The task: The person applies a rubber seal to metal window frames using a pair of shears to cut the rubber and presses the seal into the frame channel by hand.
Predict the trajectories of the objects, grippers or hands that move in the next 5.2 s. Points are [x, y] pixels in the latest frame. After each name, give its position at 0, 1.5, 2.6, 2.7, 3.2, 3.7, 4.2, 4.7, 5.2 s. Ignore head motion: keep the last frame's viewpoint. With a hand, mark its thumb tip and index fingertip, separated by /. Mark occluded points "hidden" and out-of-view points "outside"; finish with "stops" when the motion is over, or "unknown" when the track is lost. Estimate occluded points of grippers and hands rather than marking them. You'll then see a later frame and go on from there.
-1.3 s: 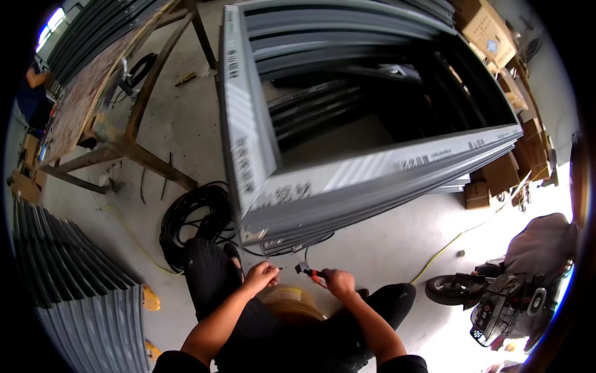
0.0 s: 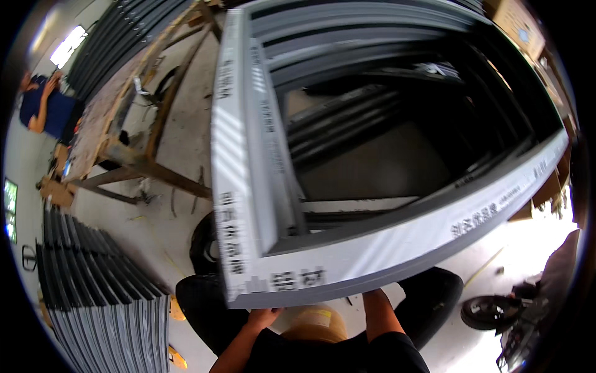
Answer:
orange-handled shears: hidden outside [310, 363] [312, 361] [304, 352] [305, 351] [313, 351] outside outside
black rubber seal strip: hidden [291, 303] [293, 326] [290, 326] [291, 335] [296, 334] [303, 338] [281, 334] [289, 341]
left hand: [283, 307]/[278, 303] [306, 350]/[316, 347] [277, 334]/[290, 344] [277, 339]/[290, 346] [277, 350]/[275, 346] [279, 349]/[277, 345] [280, 352]/[277, 348] [269, 346]/[277, 342] [276, 351]/[291, 346]
right hand: [357, 265]/[359, 263] outside/[327, 369] outside/[304, 359] outside/[306, 358] [312, 371]/[310, 347] [315, 368]/[311, 348] [327, 360]/[323, 345] outside outside

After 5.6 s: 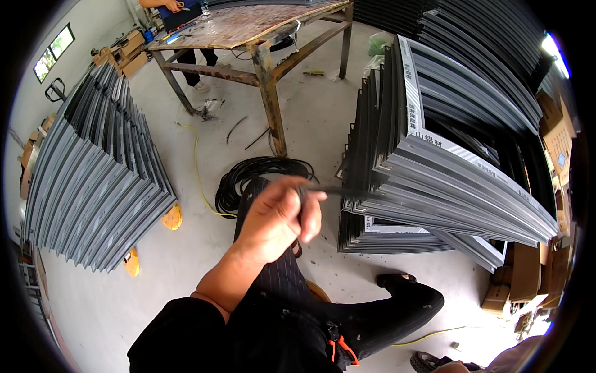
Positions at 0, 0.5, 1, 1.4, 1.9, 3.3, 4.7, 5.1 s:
black rubber seal strip: [321, 190] [317, 180] [308, 174] [332, 187] [319, 159] [372, 174] [364, 196] [368, 199]
left hand: [285, 196]/[318, 191] [310, 171]/[327, 170] [300, 168]/[316, 168] [327, 175]/[341, 177] [309, 153]/[323, 159] [369, 146]/[369, 148] [374, 160]/[367, 171] [373, 168]/[368, 179]
right hand: outside/[393, 367] [375, 334]/[384, 319] [362, 325]/[370, 315] [359, 344]/[367, 332] outside [378, 242]/[387, 235] [364, 250]/[363, 246] [371, 253]/[369, 249]

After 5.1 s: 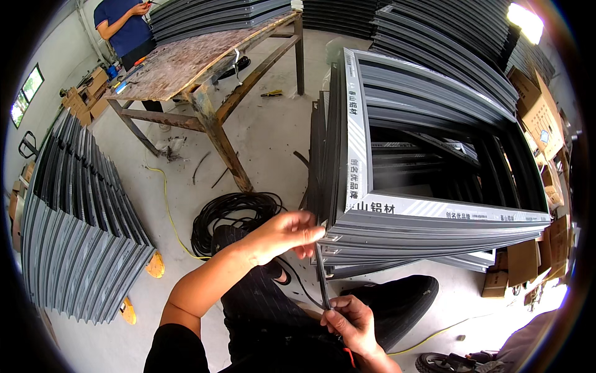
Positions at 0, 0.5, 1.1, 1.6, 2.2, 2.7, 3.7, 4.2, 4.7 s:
black rubber seal strip: [320, 261] [316, 250] [320, 247] [319, 234] [319, 223] [323, 225] [350, 237] stops
left hand: [321, 229]/[318, 239] [325, 194]/[329, 209] [328, 186]/[328, 203] [326, 163]/[331, 176] [329, 146]/[334, 160] [332, 135]/[337, 146] [328, 203]/[331, 216] [322, 239]/[323, 247] [321, 219]/[322, 228]
right hand: [329, 313]/[328, 307] [321, 312]/[321, 305] [323, 308]/[324, 301] [324, 306]/[324, 300] [334, 300]/[333, 295] [336, 301]/[335, 297] [385, 253]/[386, 245] [384, 254]/[380, 243] [388, 253]/[378, 241]

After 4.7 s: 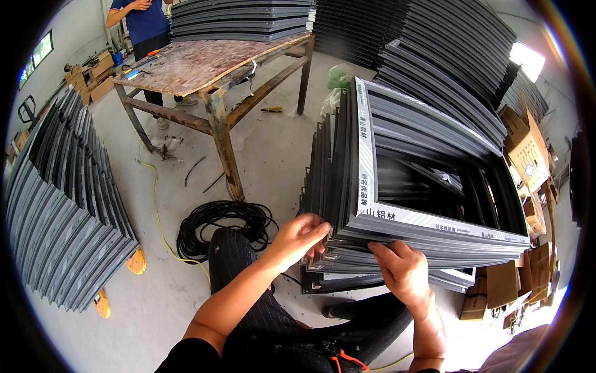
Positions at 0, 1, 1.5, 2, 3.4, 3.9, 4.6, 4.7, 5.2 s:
black rubber seal strip: [348, 243] [350, 244] [351, 244] [363, 248] [339, 189] [353, 206] [360, 216] [363, 216] [365, 219]
gray metal window frame: [442, 236] [441, 237] [441, 238] [439, 237] [368, 184] [372, 188] [375, 195] stops
left hand: [329, 225]/[326, 235] [332, 226]/[326, 238] [335, 239]/[331, 252] [336, 241]/[340, 255] [262, 125]/[269, 139] [263, 126]/[270, 141] [289, 146]/[291, 158] [301, 153]/[302, 166] [315, 165]/[315, 176]
right hand: [385, 259]/[378, 247] [390, 260]/[378, 249] [388, 260]/[376, 248] [400, 265]/[395, 248] [433, 230]/[436, 211] [500, 286]/[509, 276] [492, 283]/[495, 275] [491, 284]/[496, 276] [491, 290]/[496, 279]

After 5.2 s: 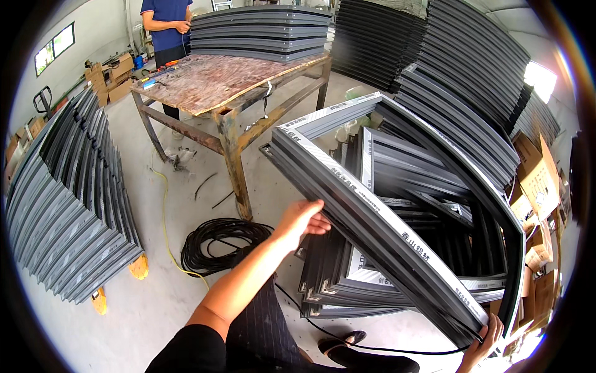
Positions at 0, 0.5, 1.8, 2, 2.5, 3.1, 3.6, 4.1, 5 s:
black rubber seal strip: [365, 254] [367, 252] [374, 263] [357, 250] [361, 256] [361, 256] [359, 257] [359, 258] [364, 269]
left hand: [318, 197]/[318, 207] [309, 188]/[310, 212] [323, 199]/[324, 223] [302, 170]/[302, 191] [324, 190]/[322, 205] [333, 208]/[332, 225] [340, 222]/[335, 240] [300, 156]/[299, 170] [353, 281]/[352, 251]
right hand: [488, 326]/[494, 315] [488, 324]/[493, 314] [473, 333]/[485, 316] [431, 346]/[454, 318] [420, 361]/[430, 350] [418, 361]/[426, 354] [409, 359]/[415, 352] [406, 361]/[412, 354] [416, 361]/[419, 357]

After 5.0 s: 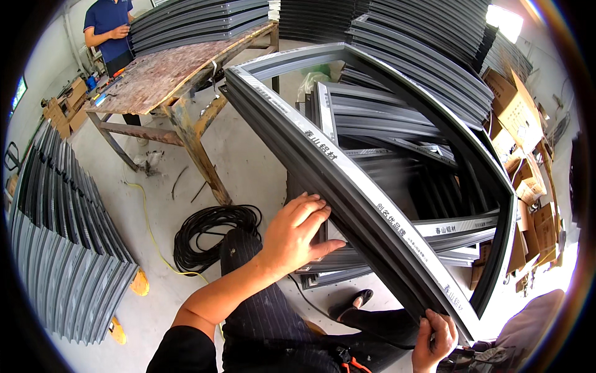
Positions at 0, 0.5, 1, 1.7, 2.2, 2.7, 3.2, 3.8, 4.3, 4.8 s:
black rubber seal strip: [346, 228] [356, 238] [367, 256] [393, 282] [395, 288] [402, 299] [405, 304] [418, 322] [414, 320] [423, 331]
gray metal window frame: [350, 188] [354, 193] [359, 199] [364, 205] [373, 217] [376, 224] [380, 227] [384, 234] stops
left hand: [339, 244]/[329, 211] [349, 250]/[344, 230] [359, 256]/[362, 250] [380, 283]/[384, 275] [379, 282]/[385, 275] [386, 291]/[394, 286] [390, 296]/[398, 290] [404, 313]/[414, 310] [406, 313]/[410, 306] [411, 325]/[421, 322]
right hand: [427, 320]/[430, 314] [422, 321]/[426, 314] [419, 323]/[423, 317] [415, 323]/[420, 315] [443, 364]/[459, 346] [455, 358]/[469, 350] [447, 362]/[456, 356] [449, 369]/[453, 365] [450, 363]/[453, 361] [442, 365]/[448, 360]

